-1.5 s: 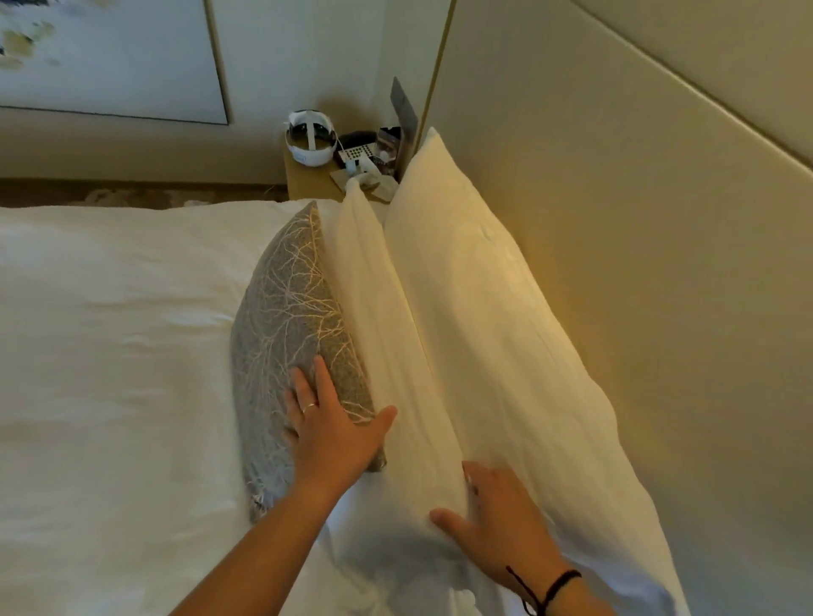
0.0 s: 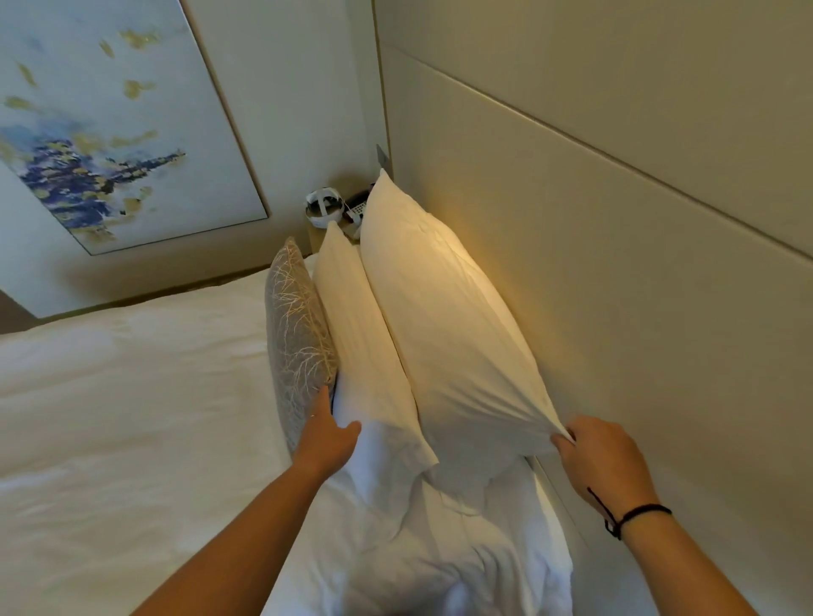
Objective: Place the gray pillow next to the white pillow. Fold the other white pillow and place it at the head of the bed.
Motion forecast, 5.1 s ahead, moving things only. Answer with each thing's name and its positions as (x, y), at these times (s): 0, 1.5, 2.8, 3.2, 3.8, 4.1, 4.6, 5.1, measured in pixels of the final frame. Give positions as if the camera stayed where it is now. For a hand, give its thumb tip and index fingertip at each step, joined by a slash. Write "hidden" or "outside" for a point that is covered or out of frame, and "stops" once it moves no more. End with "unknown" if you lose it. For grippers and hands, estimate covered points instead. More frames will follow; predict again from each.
left hand: (360, 421)/(327, 385) outside unknown

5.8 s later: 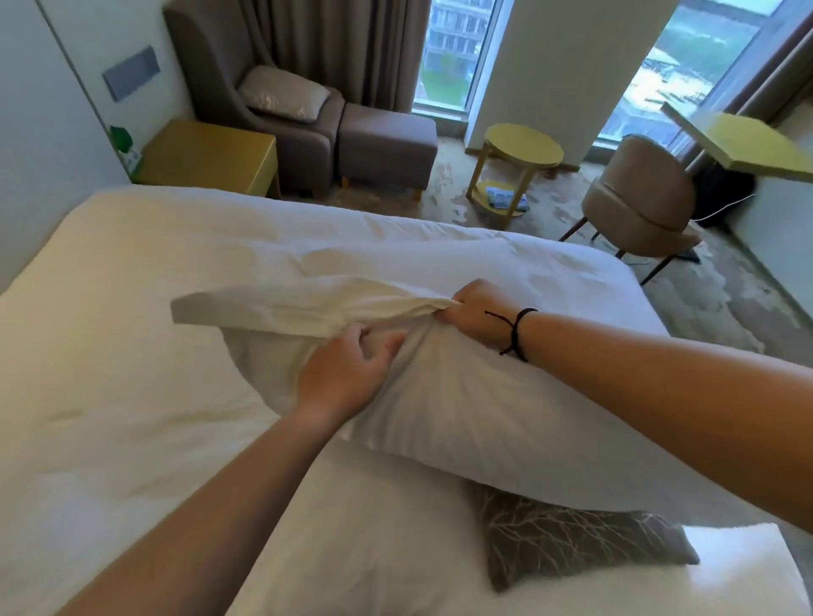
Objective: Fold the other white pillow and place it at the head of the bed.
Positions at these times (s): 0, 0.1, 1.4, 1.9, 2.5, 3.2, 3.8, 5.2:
large white pillow: (464, 400) (422, 419) (60, 470) (164, 478) (150, 483) outside outside outside
left hand: (400, 335)/(374, 333) (397, 309)/(373, 302) (171, 387)/(136, 411) (159, 463)/(166, 489) (168, 487)/(141, 521) outside outside outside
right hand: (439, 310)/(462, 329) (425, 293)/(443, 313) (192, 310)/(196, 319) (206, 367)/(160, 378) (172, 382)/(186, 380) (71, 366)/(92, 374) (17, 392)/(43, 397) outside

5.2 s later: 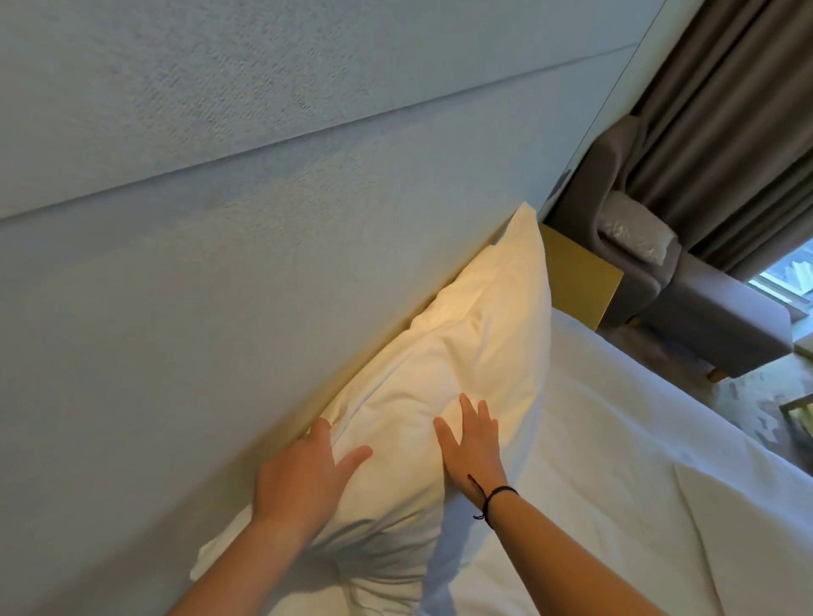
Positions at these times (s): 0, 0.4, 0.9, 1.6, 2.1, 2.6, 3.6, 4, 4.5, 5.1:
large white pillow: (426, 400) (431, 418) (399, 420) stops
smaller white pillow: (756, 546) (756, 546) (756, 546) outside outside outside outside outside outside outside
left hand: (370, 442)/(328, 438) (359, 439)/(344, 402) outside outside outside outside (777, 558)/(771, 552) outside outside outside
right hand: (437, 419)/(462, 395) (439, 472)/(458, 439) outside outside outside outside outside outside outside outside

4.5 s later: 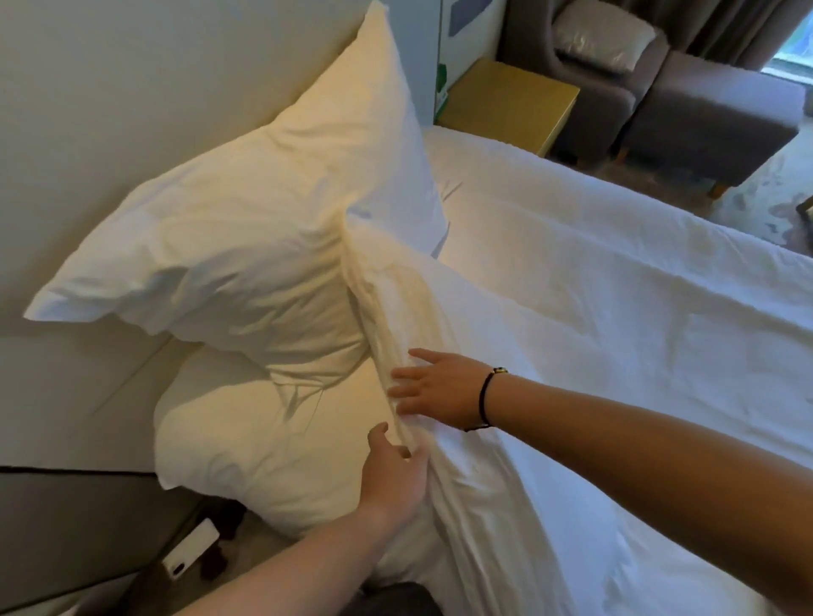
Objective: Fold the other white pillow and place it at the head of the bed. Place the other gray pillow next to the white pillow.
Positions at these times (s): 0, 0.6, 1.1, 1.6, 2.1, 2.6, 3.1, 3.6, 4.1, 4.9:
smaller white pillow: (476, 438) (471, 422) (481, 330) (405, 273) (458, 285) (437, 302) (430, 311) (414, 301) stops
left hand: (422, 443)/(387, 423) (464, 448)/(449, 469) (483, 331)/(467, 353) (364, 289)/(321, 251) (379, 299)/(371, 309) (324, 321)/(330, 325) (327, 353)/(308, 301) (562, 515)/(566, 494) outside outside
right hand: (428, 404)/(397, 406) (427, 372)/(427, 382) (506, 255)/(499, 263) (438, 170)/(432, 176) (419, 206)/(474, 189) (354, 268)/(392, 245) (340, 333)/(376, 297) (630, 551)/(646, 534) outside outside

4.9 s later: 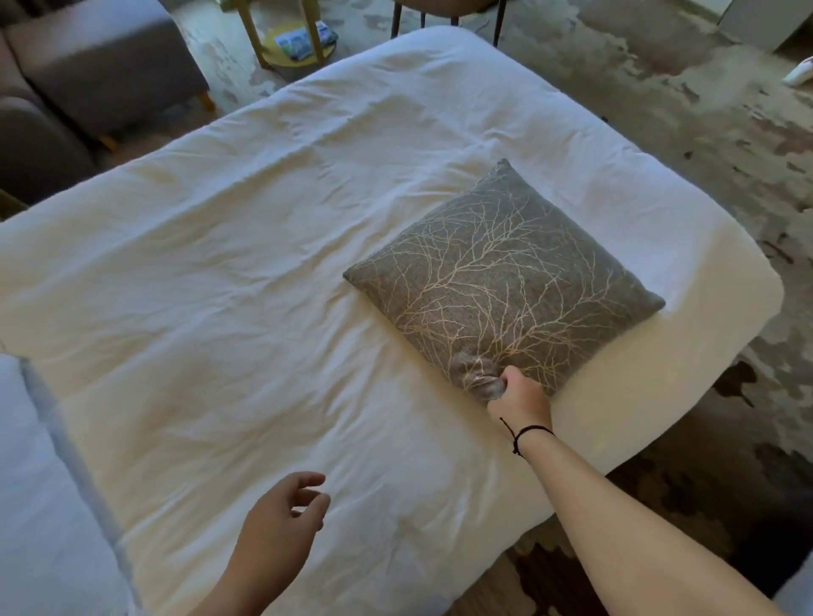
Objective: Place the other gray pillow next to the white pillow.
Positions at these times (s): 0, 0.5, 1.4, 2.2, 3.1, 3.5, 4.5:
gray branch-patterned pillow: (503, 286) (298, 466) outside outside outside stops
left hand: (326, 503)/(330, 487) (159, 557)/(138, 583) outside outside outside outside unknown
right hand: (502, 403)/(501, 390) outside outside outside outside outside outside

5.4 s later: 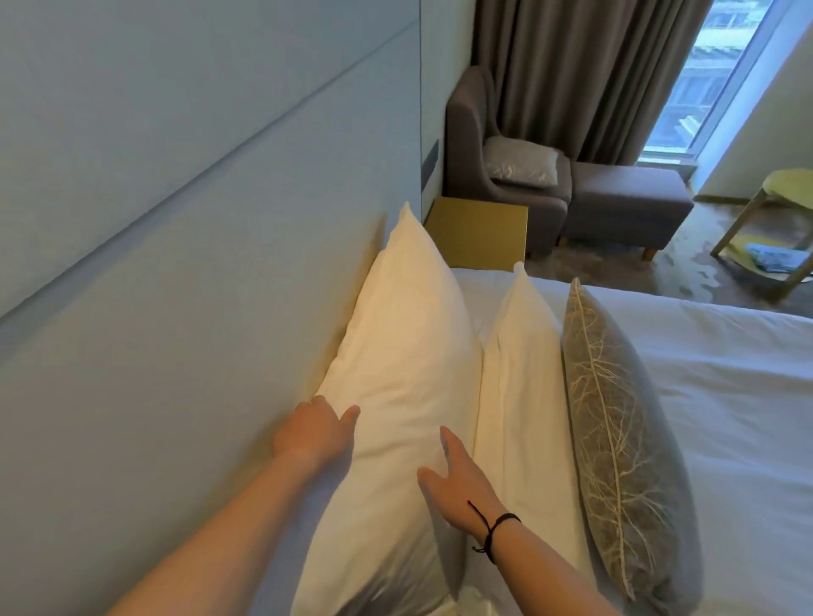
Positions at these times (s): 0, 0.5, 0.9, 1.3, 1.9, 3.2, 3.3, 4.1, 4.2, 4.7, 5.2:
large white pillow: (394, 419) (400, 406) (389, 414) (374, 450) (365, 449) (395, 399) (394, 392) (391, 387) (387, 394) (349, 447) (349, 447)
smaller white pillow: (523, 425) (523, 425) (523, 425) (523, 425) (523, 425) (523, 425) (523, 425) (523, 425) (523, 425) (523, 425) (512, 473)
left hand: (354, 404)/(324, 410) (346, 362)/(341, 385) (341, 365)/(334, 389) (301, 462)/(290, 473) (221, 601)/outside (335, 371)/(332, 357) (332, 369)/(333, 356) (317, 385)/(326, 385) (329, 387)/(336, 378) (514, 526)/(476, 489) (500, 553)/(488, 542)
right hand: (420, 464)/(441, 423) (415, 412)/(449, 395) (387, 412)/(417, 391) (352, 434)/(341, 402) (286, 484)/(293, 486) (374, 296)/(368, 298) (369, 291)/(368, 293) (370, 279)/(366, 255) (394, 294)/(393, 290) (514, 434)/(488, 428) (502, 450)/(509, 440)

